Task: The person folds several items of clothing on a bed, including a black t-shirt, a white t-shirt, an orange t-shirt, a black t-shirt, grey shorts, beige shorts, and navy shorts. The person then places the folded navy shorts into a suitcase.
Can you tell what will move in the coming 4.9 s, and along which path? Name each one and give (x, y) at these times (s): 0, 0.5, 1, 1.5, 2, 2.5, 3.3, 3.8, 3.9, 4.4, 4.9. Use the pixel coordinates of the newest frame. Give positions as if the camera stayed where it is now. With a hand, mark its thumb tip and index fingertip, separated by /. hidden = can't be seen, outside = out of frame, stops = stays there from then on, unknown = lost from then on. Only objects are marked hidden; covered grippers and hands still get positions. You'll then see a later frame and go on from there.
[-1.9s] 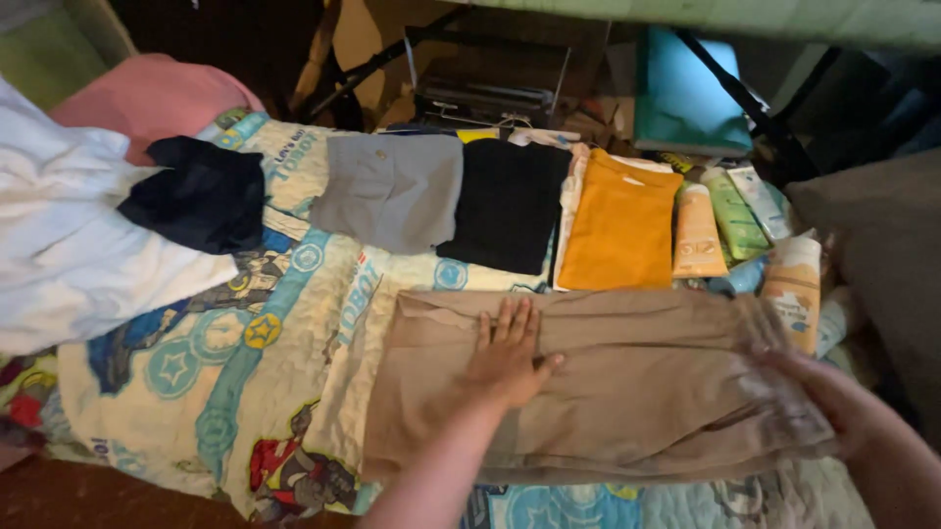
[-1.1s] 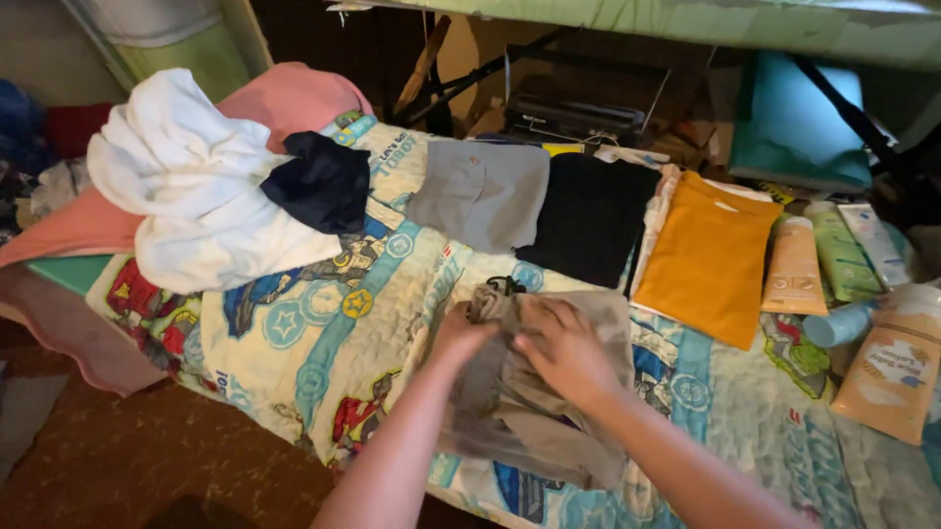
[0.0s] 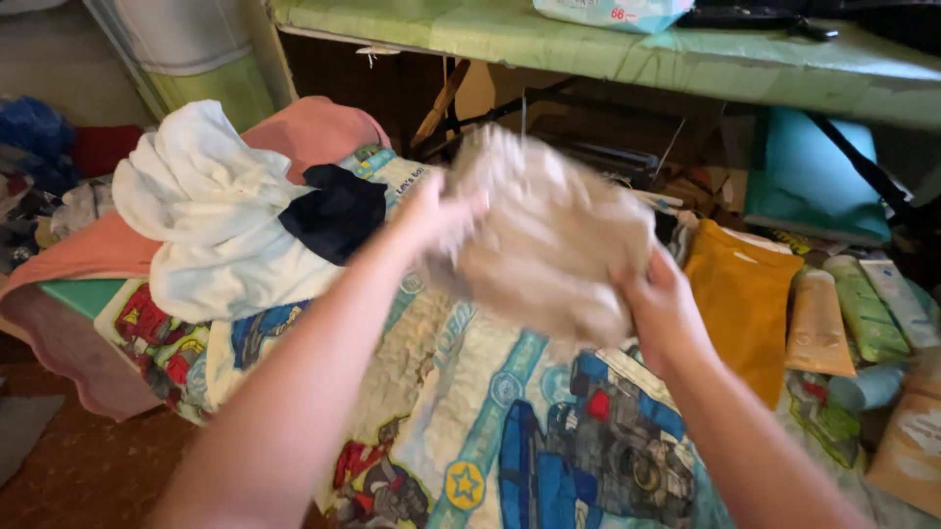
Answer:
beige shorts: (541, 235) (502, 212) stops
navy shorts: (335, 213) (335, 213) (335, 213) (370, 185) (431, 186) (602, 287) (704, 458) (652, 453) (654, 437) (672, 394) (679, 433)
left hand: (487, 206)/(459, 177) (436, 313)/(426, 280) (438, 304)/(420, 271) (352, 198)/(330, 211) (410, 143)/(417, 154) (609, 194)/(608, 213) (599, 372)/(574, 376) (565, 352)/(545, 334) (566, 358)/(548, 327) (611, 449)/(609, 392) (609, 505)/(614, 428)
right hand: (610, 268)/(611, 234) (537, 319)/(542, 292) (546, 322)/(540, 309) (537, 315)/(536, 302) (523, 325)/(525, 307) (605, 253)/(606, 233) (790, 433)/(799, 422) (712, 432)/(746, 404) (709, 426)/(744, 395) (652, 462)/(670, 413) (671, 509)/(679, 455)

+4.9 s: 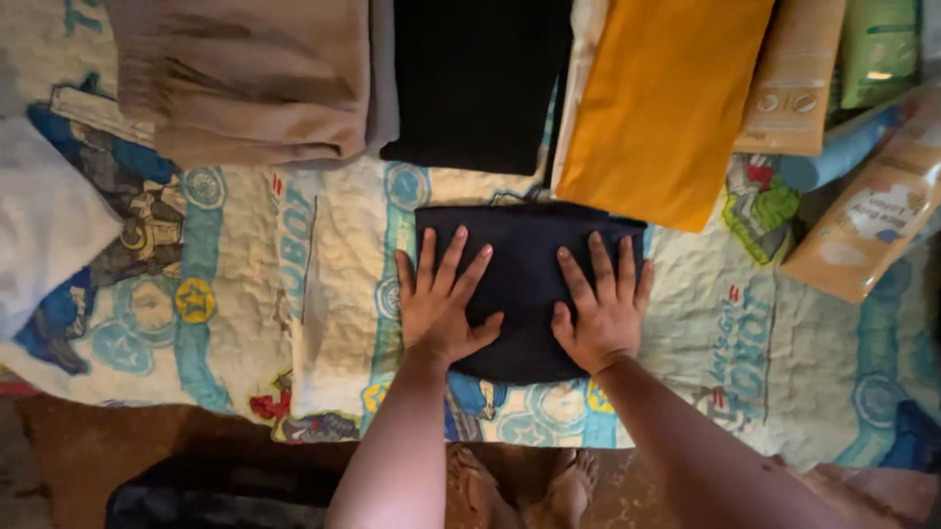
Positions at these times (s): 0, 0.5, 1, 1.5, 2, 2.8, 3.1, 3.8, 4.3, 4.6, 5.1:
left hand: (498, 317)/(489, 245) (495, 295)/(498, 230) (489, 300)/(490, 238) (486, 305)/(483, 244) (487, 306)/(481, 244) (453, 273)/(437, 229) (510, 285)/(492, 234) (465, 299)/(456, 241) stops
right hand: (556, 304)/(560, 253) (556, 288)/(567, 240) (551, 299)/(560, 253) (548, 298)/(555, 251) (547, 296)/(554, 250) (564, 283)/(589, 233) (563, 286)/(578, 235) (559, 289)/(577, 240) (545, 285)/(560, 235) (505, 294)/(516, 249) (581, 299)/(592, 254)

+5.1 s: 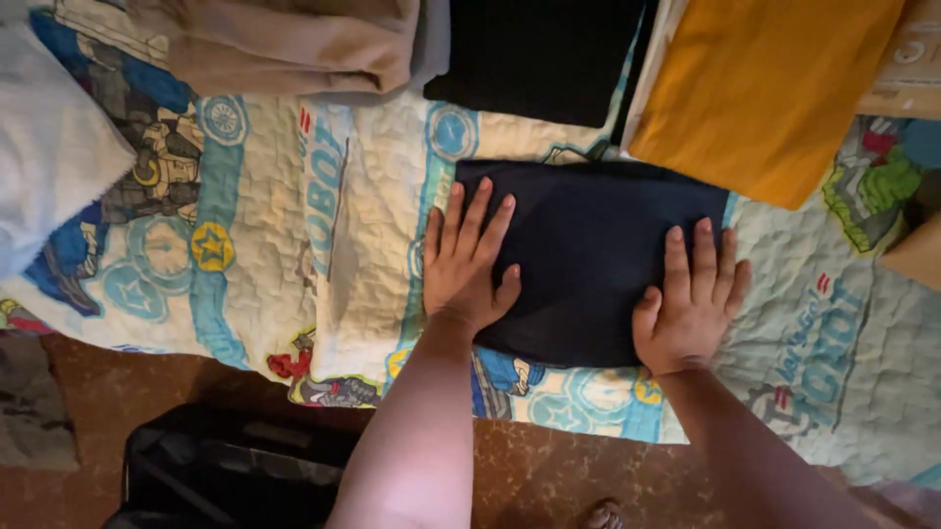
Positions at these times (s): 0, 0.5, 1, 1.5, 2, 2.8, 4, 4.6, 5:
navy shorts: (582, 262) (575, 262) (578, 253) (575, 256) (566, 251) (566, 255) (573, 244) (564, 299) (564, 462)
left hand: (511, 268)/(507, 194) (607, 253)/(612, 184) (542, 227)/(527, 157) (521, 233)/(497, 169) (484, 225)/(449, 179) (493, 200)/(457, 182) (491, 244)/(430, 213) (533, 348)/(503, 311) outside/(473, 509)
right hand: (652, 286)/(675, 232) (640, 273)/(668, 220) (642, 276)/(673, 220) (639, 274)/(668, 218) (642, 269)/(669, 216) (658, 233)/(640, 213) (683, 275)/(716, 266) (664, 354)/(595, 318) (685, 384)/(613, 366)

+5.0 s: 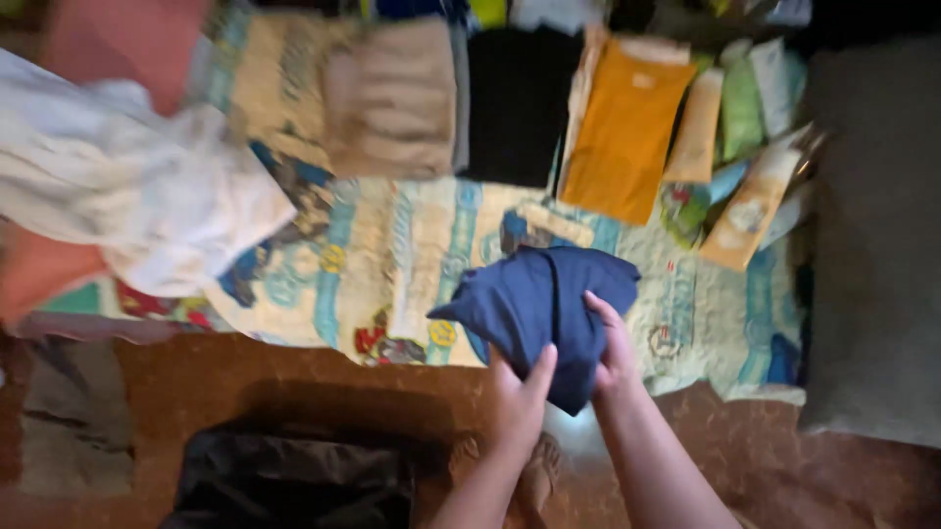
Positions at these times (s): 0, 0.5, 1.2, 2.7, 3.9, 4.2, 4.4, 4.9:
navy shorts: (544, 316) (750, 83) hidden hidden outside outside outside outside
left hand: (545, 347)/(515, 323) (493, 358)/(530, 304) unknown
right hand: (588, 294)/(561, 293) outside unknown

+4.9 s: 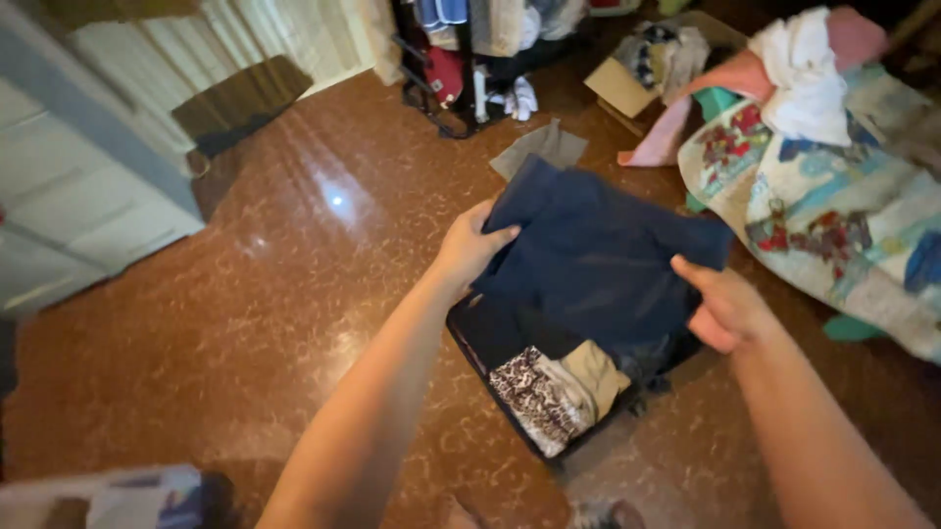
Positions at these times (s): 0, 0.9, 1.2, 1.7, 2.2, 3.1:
navy shorts: (603, 257) (626, 239) (595, 287) (523, 368) (548, 344) (554, 335)
left hand: (520, 229)/(522, 208) (544, 182)/(562, 181) (548, 226)/(561, 231) (507, 326)/(505, 345) (527, 313)/(528, 308) (543, 343)/(560, 325)
right hand: (674, 257)/(654, 242) (729, 265)/(696, 255) (656, 317)/(637, 321) (561, 378)/(547, 386) (572, 366)/(577, 366) (548, 344)/(566, 333)

